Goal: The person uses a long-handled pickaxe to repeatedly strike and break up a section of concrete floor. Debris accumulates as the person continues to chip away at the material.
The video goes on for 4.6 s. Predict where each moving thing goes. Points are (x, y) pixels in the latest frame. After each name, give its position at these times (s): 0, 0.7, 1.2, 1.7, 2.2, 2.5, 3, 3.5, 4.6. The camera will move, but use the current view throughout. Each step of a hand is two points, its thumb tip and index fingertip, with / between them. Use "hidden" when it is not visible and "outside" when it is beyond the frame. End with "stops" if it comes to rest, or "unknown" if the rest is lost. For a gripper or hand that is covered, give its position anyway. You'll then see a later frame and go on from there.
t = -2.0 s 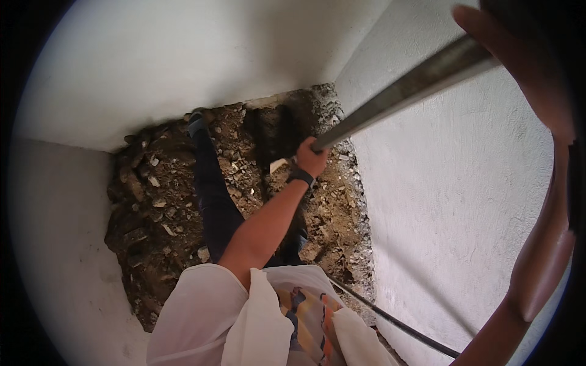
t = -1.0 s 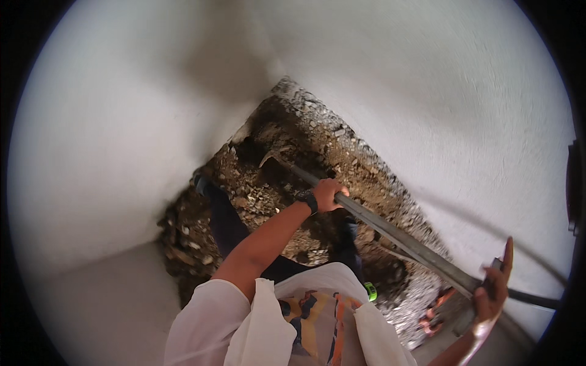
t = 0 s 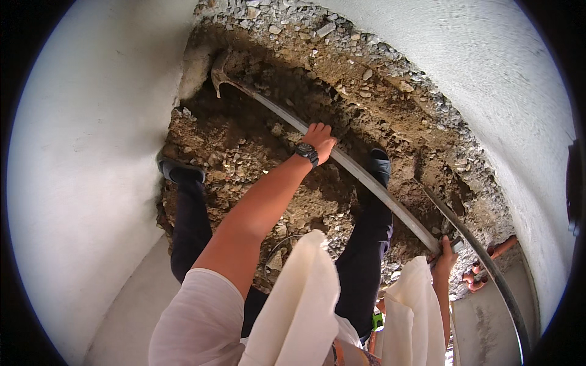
long metal T-handled digging tool: (331, 153) (310, 139) (309, 138) (282, 148) (299, 121) (273, 159) (280, 156) (321, 197) (236, 145)
left hand: (326, 145)/(331, 143) (303, 138)/(310, 134) (310, 142)/(315, 135) (284, 146)/(282, 123) (295, 98)/(275, 102) (275, 130)/(265, 136) (276, 123)/(251, 122) (335, 166)/(302, 159) (241, 91)/(239, 97)
right hand: (446, 238)/(443, 243) (426, 224)/(415, 231) (433, 240)/(424, 248) (408, 274)/(397, 277) (455, 222)/(442, 227) (395, 296)/(383, 296) (411, 292)/(398, 292) outside outside

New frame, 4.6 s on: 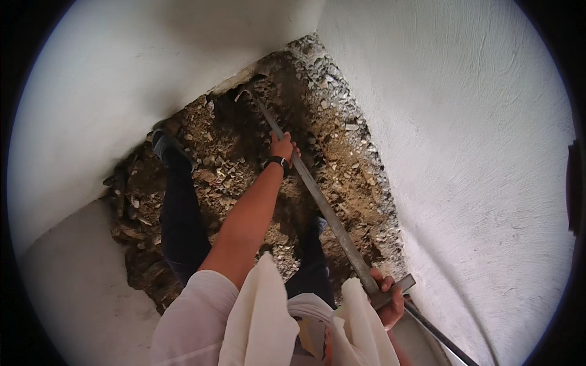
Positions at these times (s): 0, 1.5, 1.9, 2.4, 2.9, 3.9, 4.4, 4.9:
long metal T-handled digging tool: (307, 178) (176, 1) (191, 44) (161, 40) (170, 49) (418, 320) (419, 326) (345, 260)
left hand: (286, 133)/(273, 132) (200, 7)/(221, 12) (241, 75)/(224, 63) (223, 52)/(223, 65) (233, 53)/(233, 65) (391, 233)/(387, 230) (393, 266)/(402, 264) (328, 241)/(332, 239)

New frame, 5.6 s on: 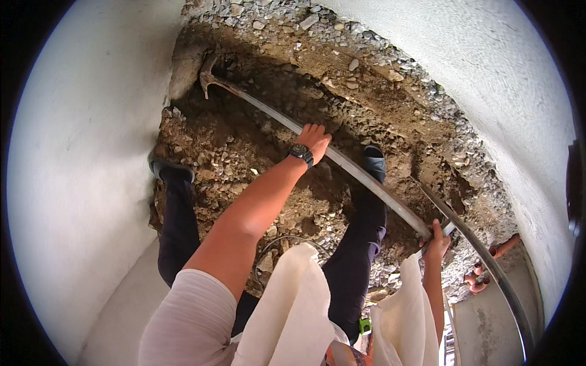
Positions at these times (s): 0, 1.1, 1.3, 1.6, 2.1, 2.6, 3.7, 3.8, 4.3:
long metal T-handled digging tool: (328, 151) (282, 127) (282, 116) (263, 112) (167, 201) (64, 248) (70, 162) (68, 160) (71, 126)
left hand: (320, 141)/(324, 137) (282, 127)/(286, 102) (279, 132)/(279, 106) (257, 163)/(235, 123) (222, 190)/(209, 183) (76, 214)/(71, 199) (137, 76)/(143, 85) (134, 77)/(139, 85) (138, 67)/(142, 69)
right hand: (435, 221)/(434, 225) (444, 250)/(429, 238) (460, 214)/(445, 222) (448, 250)/(440, 255) outside/(229, 348) (35, 279)/(52, 272) unknown

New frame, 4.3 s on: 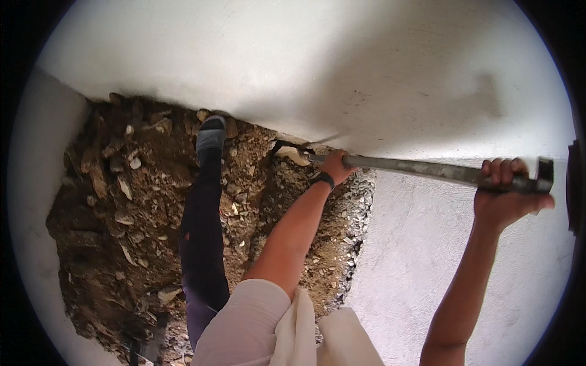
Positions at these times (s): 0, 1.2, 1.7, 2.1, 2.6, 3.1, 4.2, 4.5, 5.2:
long metal T-handled digging tool: (389, 165) (418, 268) (395, 360) outside (329, 358) (303, 290) (372, 277) (377, 254) (400, 177)
left hand: (355, 163)/(347, 155) (371, 242)/(368, 239) (353, 313)/(356, 308) (336, 361)/(342, 356) (306, 331)/(311, 329) (288, 256)/(295, 256) (337, 271)/(337, 247) (349, 219)/(343, 209) (354, 174)/(353, 146)

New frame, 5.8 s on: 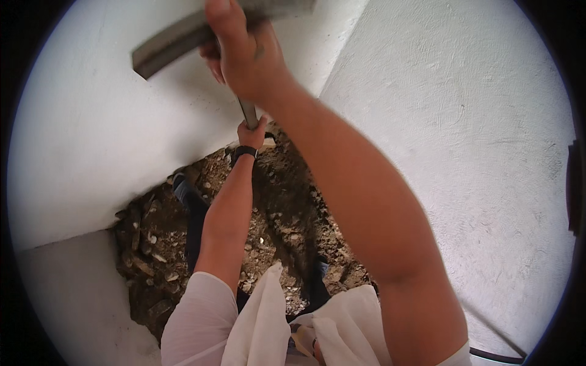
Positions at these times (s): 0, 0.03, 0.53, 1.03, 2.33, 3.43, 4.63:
long metal T-handled digging tool: (247, 108) (245, 108) (254, 121) (363, 192) (401, 307) (331, 223) (336, 227)
left hand: (265, 119)/(262, 127) (264, 119)/(260, 128) (271, 133)/(268, 143) (335, 168)/(328, 173) (368, 283)/(374, 282) (314, 208)/(315, 203) (328, 208)/(331, 221)
right hand: (204, 24)/(212, 56) (196, 25)/(203, 57) outside/(178, 16) unknown

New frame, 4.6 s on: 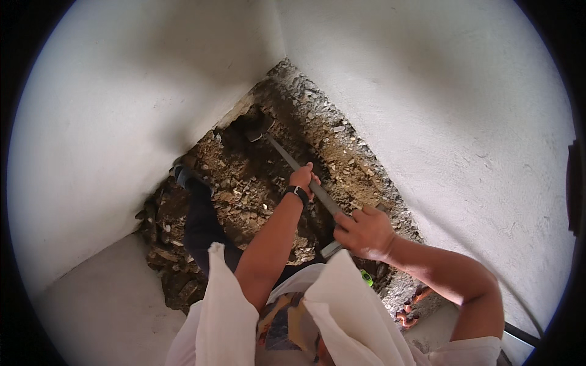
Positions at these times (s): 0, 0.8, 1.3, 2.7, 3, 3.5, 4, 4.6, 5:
long metal T-handled digging tool: (307, 179) (315, 202) (310, 176) (314, 150) (318, 192) (306, 186) (304, 191) (314, 199) (305, 175)
left hand: (307, 162)/(311, 175) (318, 195)/(321, 204) (310, 169)/(308, 173) (310, 142)/(309, 143) (330, 198)/(329, 199) (316, 191)/(314, 194) (315, 196)/(316, 199) (328, 209)/(329, 210) (314, 181)/(313, 183)
right hand: (347, 239)/(347, 236) (383, 251)/(380, 244) (364, 200)/(358, 203) (376, 152)/(366, 158) (382, 237)/(373, 241) (360, 237)/(351, 238) (353, 242)/(349, 246) (371, 246)/(362, 247) (364, 227)/(355, 228)

